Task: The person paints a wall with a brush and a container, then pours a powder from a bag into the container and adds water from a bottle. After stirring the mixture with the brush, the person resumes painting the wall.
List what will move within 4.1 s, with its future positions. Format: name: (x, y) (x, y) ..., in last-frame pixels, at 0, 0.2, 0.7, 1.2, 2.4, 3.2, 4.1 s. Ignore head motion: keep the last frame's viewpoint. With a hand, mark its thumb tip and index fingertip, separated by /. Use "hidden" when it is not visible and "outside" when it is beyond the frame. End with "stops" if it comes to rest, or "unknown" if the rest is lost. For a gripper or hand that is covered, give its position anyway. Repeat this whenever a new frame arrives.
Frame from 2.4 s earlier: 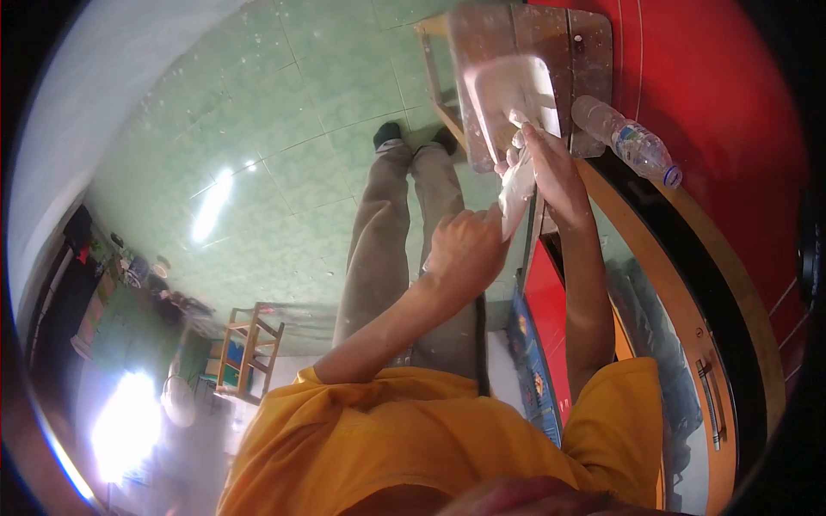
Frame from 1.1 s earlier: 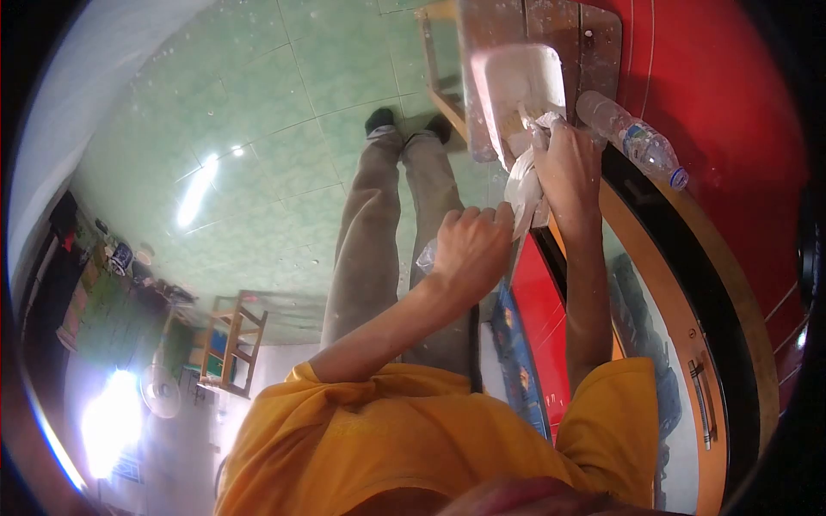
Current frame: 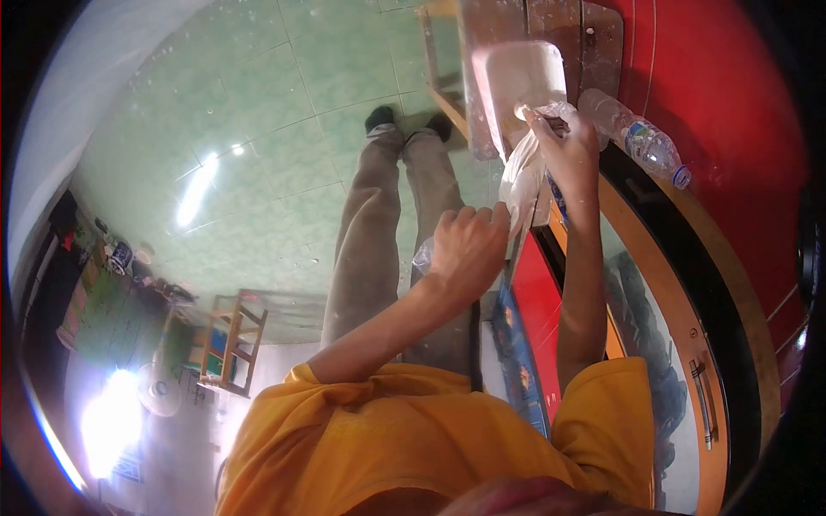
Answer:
plastic bag of white powder: (521, 178) (521, 179) (519, 178) (519, 178) (517, 176) (514, 167) (513, 155)
left hand: (493, 234)/(492, 229) (493, 235)/(491, 228) (492, 236)/(493, 232) (490, 239)/(492, 233) (493, 237)/(494, 231) (489, 236)/(489, 228) (487, 221)/(481, 216)
right hand: (529, 113)/(537, 113) (534, 110)/(537, 115) (532, 117)/(539, 113) (541, 120)/(547, 116) (533, 123)/(536, 120) (543, 121)/(550, 120) (555, 123)/(580, 111)

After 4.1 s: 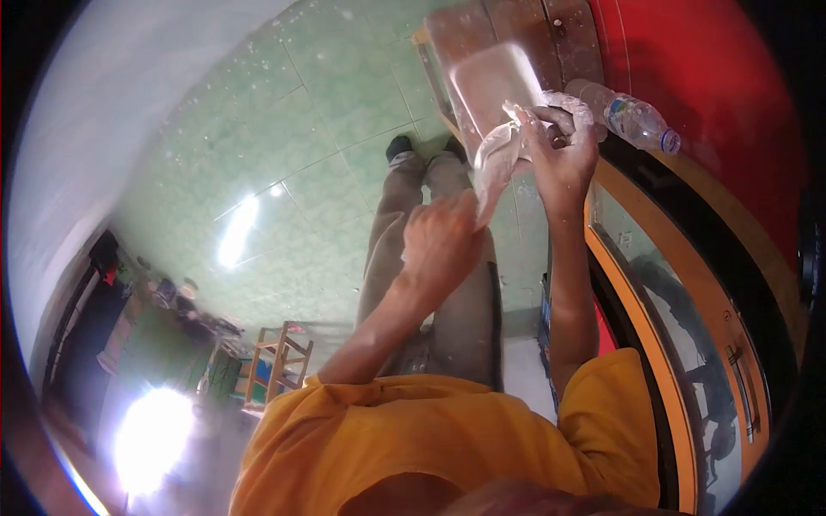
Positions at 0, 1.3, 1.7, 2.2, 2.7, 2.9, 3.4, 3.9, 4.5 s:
plastic bag of white powder: (496, 157) (548, 31) (543, 32) (536, 36) stops
clear plastic water bottle: (625, 115) (625, 115) (625, 115) (625, 115) (622, 110) (593, 110) (571, 135) (568, 139) (570, 141)
left hand: (476, 222)/(468, 217) (525, 41)/(530, 12) (517, 39)/(522, 11) (484, 43)/(474, 17) (473, 87)/(456, 75) (474, 88)/(454, 75) (473, 88)/(451, 73) stops
right hand: (522, 117)/(545, 101) (585, 24)/(603, 26) (579, 50)/(609, 40) (602, 146)/(637, 147) (586, 109)/(624, 95) (580, 133)/(607, 98) (577, 164)/(595, 118) (579, 167)/(591, 123) (576, 170)/(593, 125)

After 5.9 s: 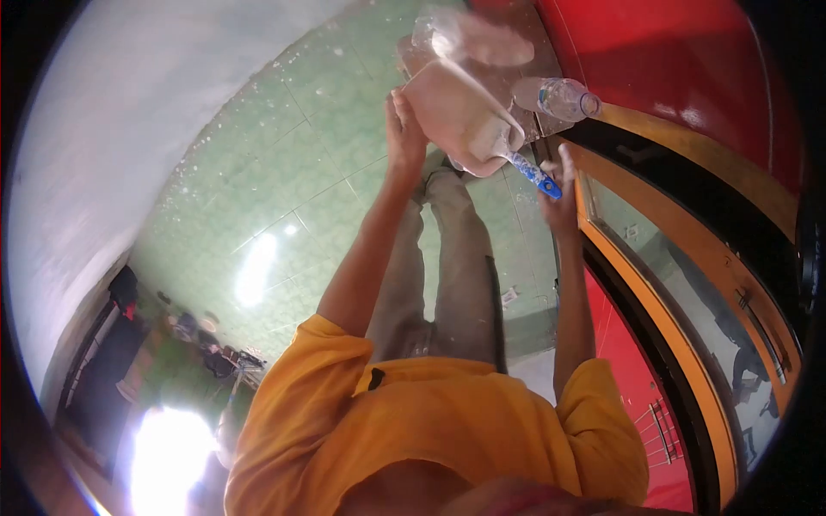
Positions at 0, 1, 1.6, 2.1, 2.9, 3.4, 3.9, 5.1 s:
white rectangular plastic container: (462, 116) (360, 430) (370, 419) (190, 408) (156, 400) (145, 399) (143, 394) (109, 374)
blue-handled paintbrush: (516, 159) outside outside (184, 483) (133, 433) (106, 439) (120, 451) (126, 439)
left hand: (397, 94)/(413, 90) (235, 453)/(253, 329) (258, 442)/(269, 343) (158, 413)/(165, 357) (133, 405)/(137, 354) (130, 408)/(132, 356) (127, 408)/(133, 351) (110, 386)/(115, 350)
right hand: (536, 183)/(564, 147) outside outside (170, 470)/(166, 450) (129, 431)/(123, 416) (101, 433)/(93, 417) (110, 446)/(105, 418) (118, 416)/(93, 405)

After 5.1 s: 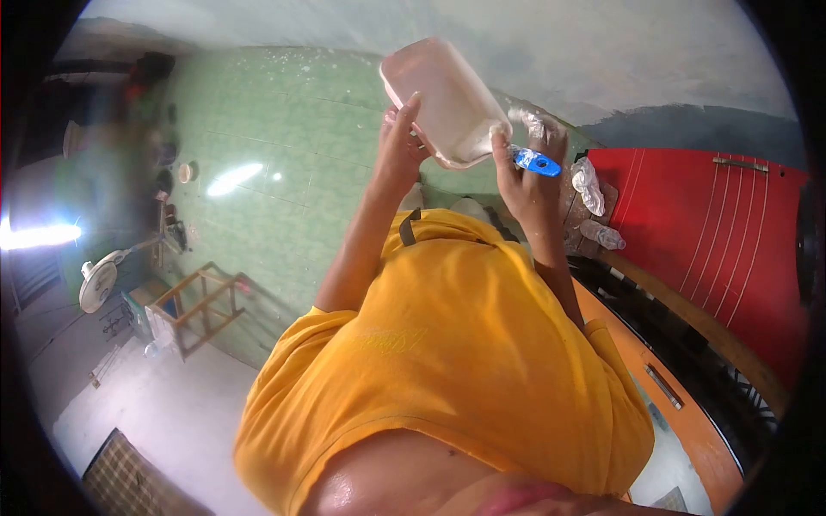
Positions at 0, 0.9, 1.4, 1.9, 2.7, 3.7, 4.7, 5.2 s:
white rectangular plastic container: (444, 102) (413, 110) (418, 104) (404, 94) (412, 98) (412, 97) (418, 98) (411, 94)
blue-handled paintbrush: (514, 154) (425, 103) (453, 75) (441, 102) (434, 61) (425, 59) (438, 64) (461, 80)
left hand: (414, 97)/(422, 96) (374, 91)/(400, 91) (380, 85)/(397, 94) (368, 77)/(387, 88) (369, 81)/(395, 85) (369, 83)/(396, 86) (372, 80)/(397, 89) (366, 75)/(394, 85)
right hand: (495, 136)/(521, 117) (416, 105)/(432, 107) (438, 79)/(450, 84) (430, 89)/(442, 96) (423, 65)/(434, 70) (415, 60)/(432, 68) (428, 64)/(440, 73) (450, 73)/(459, 81)

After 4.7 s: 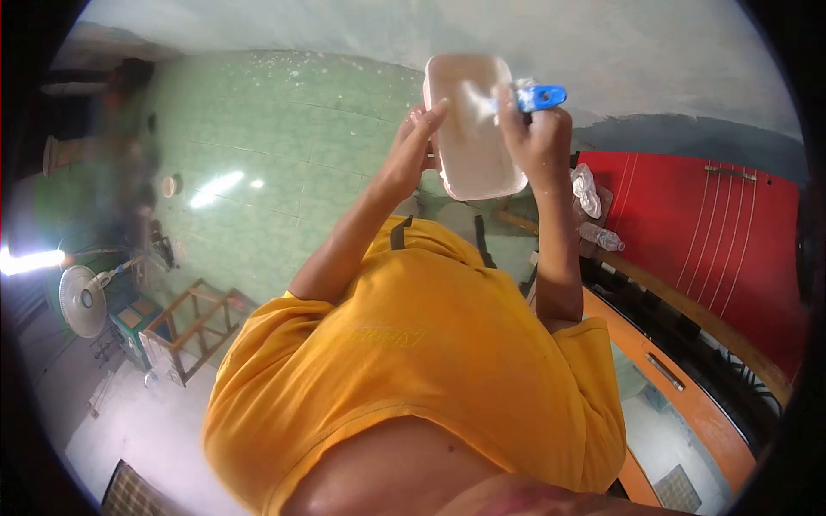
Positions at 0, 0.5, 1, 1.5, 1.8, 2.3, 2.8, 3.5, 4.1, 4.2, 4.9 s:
white rectangular plastic container: (475, 126) (468, 122) (469, 123) (482, 126) (492, 123) (516, 124) (538, 137) (553, 169) (567, 173) (566, 172) (573, 164)
blue-handled paintbrush: (511, 101) (530, 118) (511, 137) (519, 113) (530, 115) (570, 106) (594, 158) (615, 159) (621, 155) (615, 166) (627, 183)
left hand: (433, 106)/(446, 112) (427, 99)/(444, 108) (430, 100)/(448, 106) (440, 101)/(454, 109) (454, 96)/(467, 104) (480, 95)/(488, 106) (511, 111)/(513, 120) (524, 153)/(530, 141) (539, 152)/(546, 148) (536, 152)/(543, 149) (554, 142)/(549, 135)
right hand: (503, 100)/(511, 109) (522, 111)/(526, 118) (503, 129)/(509, 132) (515, 111)/(518, 118) (532, 108)/(533, 113) (561, 105)/(566, 105) (590, 148)/(595, 158) (610, 156)/(612, 156) (615, 159)/(617, 157) (611, 172)/(615, 170) (619, 181)/(619, 171)

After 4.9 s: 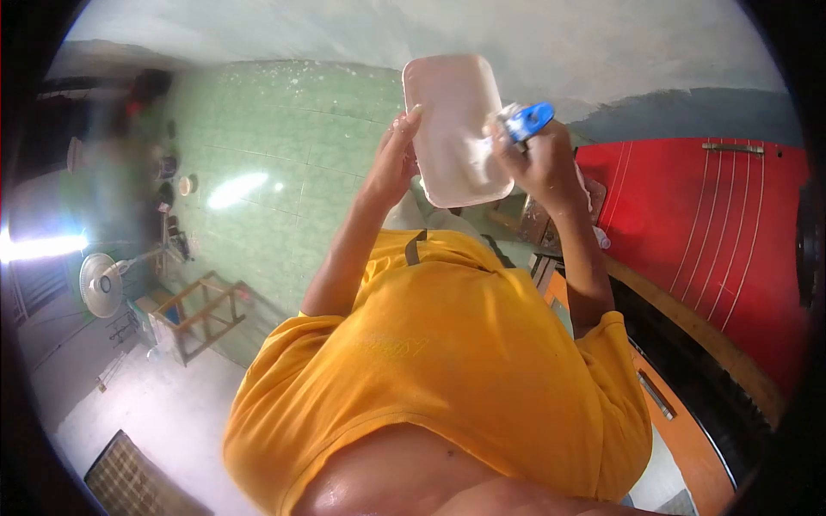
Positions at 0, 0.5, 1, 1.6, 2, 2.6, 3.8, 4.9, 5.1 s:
white rectangular plastic container: (457, 130) (422, 115) (365, 99) (342, 86) (324, 80) (340, 78) (588, 213) (581, 193) (581, 194)
blue-handled paintbrush: (503, 135) (435, 102) (378, 52) (336, 43) (326, 79) (398, 44) (620, 223) (619, 196) (621, 194)
clear plastic water bottle: (601, 237) (601, 237) (601, 237) (601, 237) (601, 237) (601, 237) (582, 235) (567, 232) (568, 233)
left hand: (412, 108)/(432, 106) (370, 98)/(398, 98) (315, 86)/(347, 86) (294, 73)/(327, 72) (283, 66)/(319, 66) (298, 64)/(330, 70) (581, 195)/(573, 192) (566, 181)/(568, 175) (567, 183)/(565, 178)
right hand: (487, 134)/(490, 123) (427, 105)/(437, 105) (363, 64)/(374, 62) (324, 54)/(335, 54) (318, 71)/(329, 72) (396, 25)/(403, 41) (622, 259)/(633, 247) (608, 270)/(632, 250) (602, 275)/(627, 249)

